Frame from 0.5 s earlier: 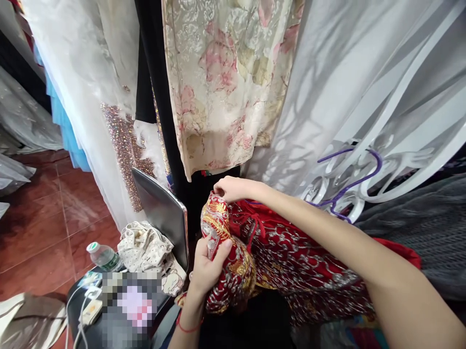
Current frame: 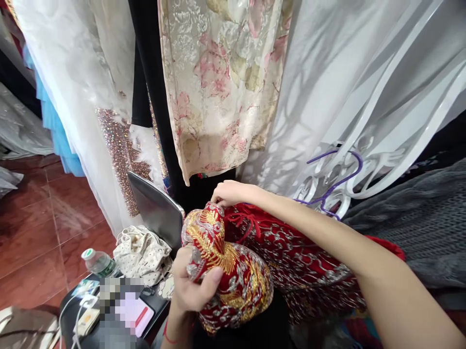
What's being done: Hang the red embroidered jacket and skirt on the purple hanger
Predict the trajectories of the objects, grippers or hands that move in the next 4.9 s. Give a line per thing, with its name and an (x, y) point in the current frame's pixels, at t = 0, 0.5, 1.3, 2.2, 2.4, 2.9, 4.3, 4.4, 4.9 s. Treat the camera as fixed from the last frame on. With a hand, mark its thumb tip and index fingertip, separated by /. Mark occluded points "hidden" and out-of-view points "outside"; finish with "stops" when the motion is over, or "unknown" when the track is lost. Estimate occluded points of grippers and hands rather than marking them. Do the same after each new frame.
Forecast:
red and gold embroidered jacket: (227, 269) (214, 240) (226, 260) (262, 283) (271, 284) (259, 238) (208, 246) (216, 250) (223, 255)
red embroidered skirt: (302, 264) (302, 264) (302, 264) (339, 296) (355, 314) (324, 298) stops
left hand: (225, 268)/(206, 283) (229, 244)/(218, 258) (223, 211)/(222, 221) (298, 201)/(276, 210) (314, 193)/(304, 211) (294, 266)/(294, 259) (212, 183)/(213, 179) (214, 180)/(214, 176) (227, 203)/(222, 194)
right hand: (216, 206)/(213, 207) (224, 151)/(215, 148) (275, 178)/(266, 171) (337, 230)/(335, 239) (323, 239)/(320, 245) (358, 236)/(353, 244) (342, 245)/(338, 256) (355, 247)/(350, 257) (382, 258)/(382, 262)

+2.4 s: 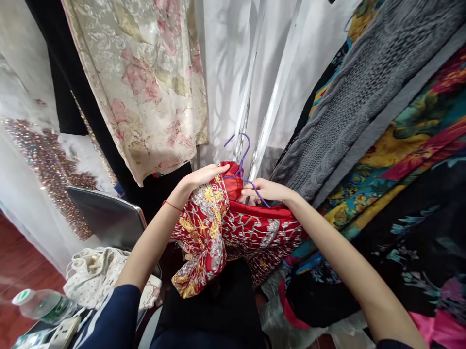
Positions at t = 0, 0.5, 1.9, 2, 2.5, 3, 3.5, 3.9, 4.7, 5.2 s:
red and gold embroidered jacket: (204, 228) (196, 206) (157, 222) (162, 221) (174, 228) (184, 218) (220, 191) (232, 190) (212, 203) (220, 206)
red embroidered skirt: (261, 233) (234, 224) (234, 224) (234, 224) (234, 224) (234, 224) (234, 224) (234, 224) (234, 224) (249, 235)
left hand: (232, 167)/(231, 182) (225, 218)/(227, 215) (162, 178)/(164, 175) (163, 175)/(162, 172) (182, 194)/(176, 187) (183, 184)/(187, 179) (184, 184)/(182, 182) (176, 163)/(180, 159) (209, 208)/(205, 198) (272, 226)/(265, 217)
right hand: (240, 195)/(245, 202) (259, 188)/(261, 195) (252, 196)/(255, 206) (257, 195)/(260, 204) (273, 197)/(277, 201) (266, 210)/(265, 213) (289, 202)/(287, 199) (322, 192)/(316, 181) (280, 208)/(285, 204) (308, 223)/(305, 224)

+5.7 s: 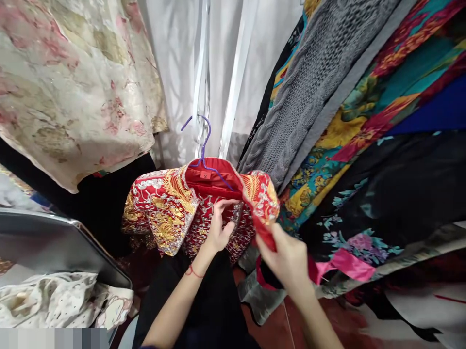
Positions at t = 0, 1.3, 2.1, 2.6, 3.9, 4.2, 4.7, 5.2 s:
red and gold embroidered jacket: (191, 206) (197, 212) (200, 211) (192, 212) (194, 214) (191, 216) (193, 217) (195, 215)
red embroidered skirt: (215, 223) (211, 198) stops
left hand: (230, 222)/(230, 201) (199, 208)/(203, 210) (195, 230)/(198, 231) (198, 237)/(197, 241) (148, 180)/(150, 181) (147, 179)/(142, 192) (177, 201)/(180, 195) (188, 175)/(189, 172)
right hand: (258, 231)/(260, 236) (237, 192)/(246, 200) (256, 176)/(260, 180) (241, 194)/(241, 192) (232, 176)/(231, 179) (221, 184)/(222, 187) (214, 200)/(215, 198) (214, 180)/(213, 179)

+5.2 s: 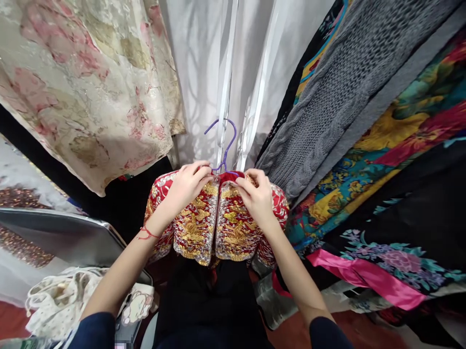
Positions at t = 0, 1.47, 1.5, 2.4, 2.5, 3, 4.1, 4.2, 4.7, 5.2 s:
red and gold embroidered jacket: (217, 219) (219, 219) (219, 217) (222, 210) stops
left hand: (210, 178)/(212, 175) (178, 237)/(175, 233) (181, 241)/(178, 239) (204, 263)/(203, 254) (208, 266)/(207, 255) (212, 268)/(212, 265) (218, 269)/(217, 269) (219, 270)/(218, 269) (216, 265)/(211, 258) (212, 268)/(209, 261)
right hand: (238, 184)/(236, 182) (227, 249)/(230, 249) (222, 254)/(225, 254) (219, 266)/(222, 268) (218, 269)/(221, 268) (219, 271)/(221, 273) (220, 269)/(222, 267) (220, 268)/(223, 267) (217, 271)/(219, 272) (209, 276)/(209, 277)

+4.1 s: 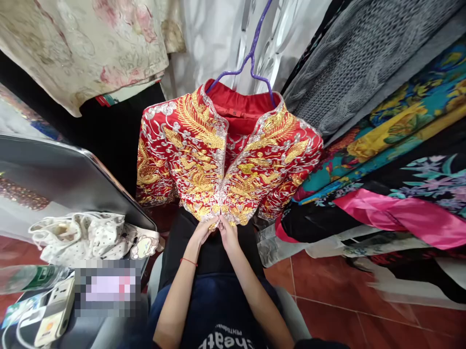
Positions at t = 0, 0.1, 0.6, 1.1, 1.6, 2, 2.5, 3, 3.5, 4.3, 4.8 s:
left hand: (220, 217)/(218, 218) (221, 218)/(220, 217) (217, 214)/(212, 208) (213, 217)/(210, 212) (213, 221)/(209, 210) (214, 220)/(210, 211) (215, 218)/(210, 211) (217, 218)/(213, 216) (221, 178)/(217, 181) (217, 180)/(216, 187) (190, 152)/(187, 153)
right hand: (221, 217)/(223, 216) (222, 216)/(224, 215) (219, 218)/(221, 220) (210, 223)/(210, 225) (213, 222)/(216, 228) (215, 221)/(214, 225) (214, 215)/(215, 221) (226, 174)/(219, 177) (226, 169)/(224, 172) (221, 132)/(220, 140) (234, 131)/(234, 147)

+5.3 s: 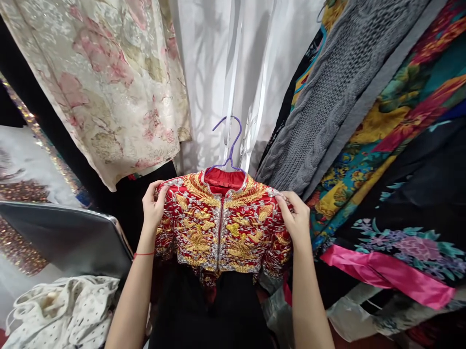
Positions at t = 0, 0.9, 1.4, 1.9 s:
red and gold embroidered jacket: (221, 225) (219, 220) (219, 214) (220, 216)
left hand: (165, 187)/(164, 184) (204, 174)/(206, 178) (198, 170)/(186, 186) (195, 174)/(188, 193)
right hand: (278, 197)/(275, 199) (242, 180)/(243, 183) (256, 181)/(259, 193) (263, 184)/(263, 200)

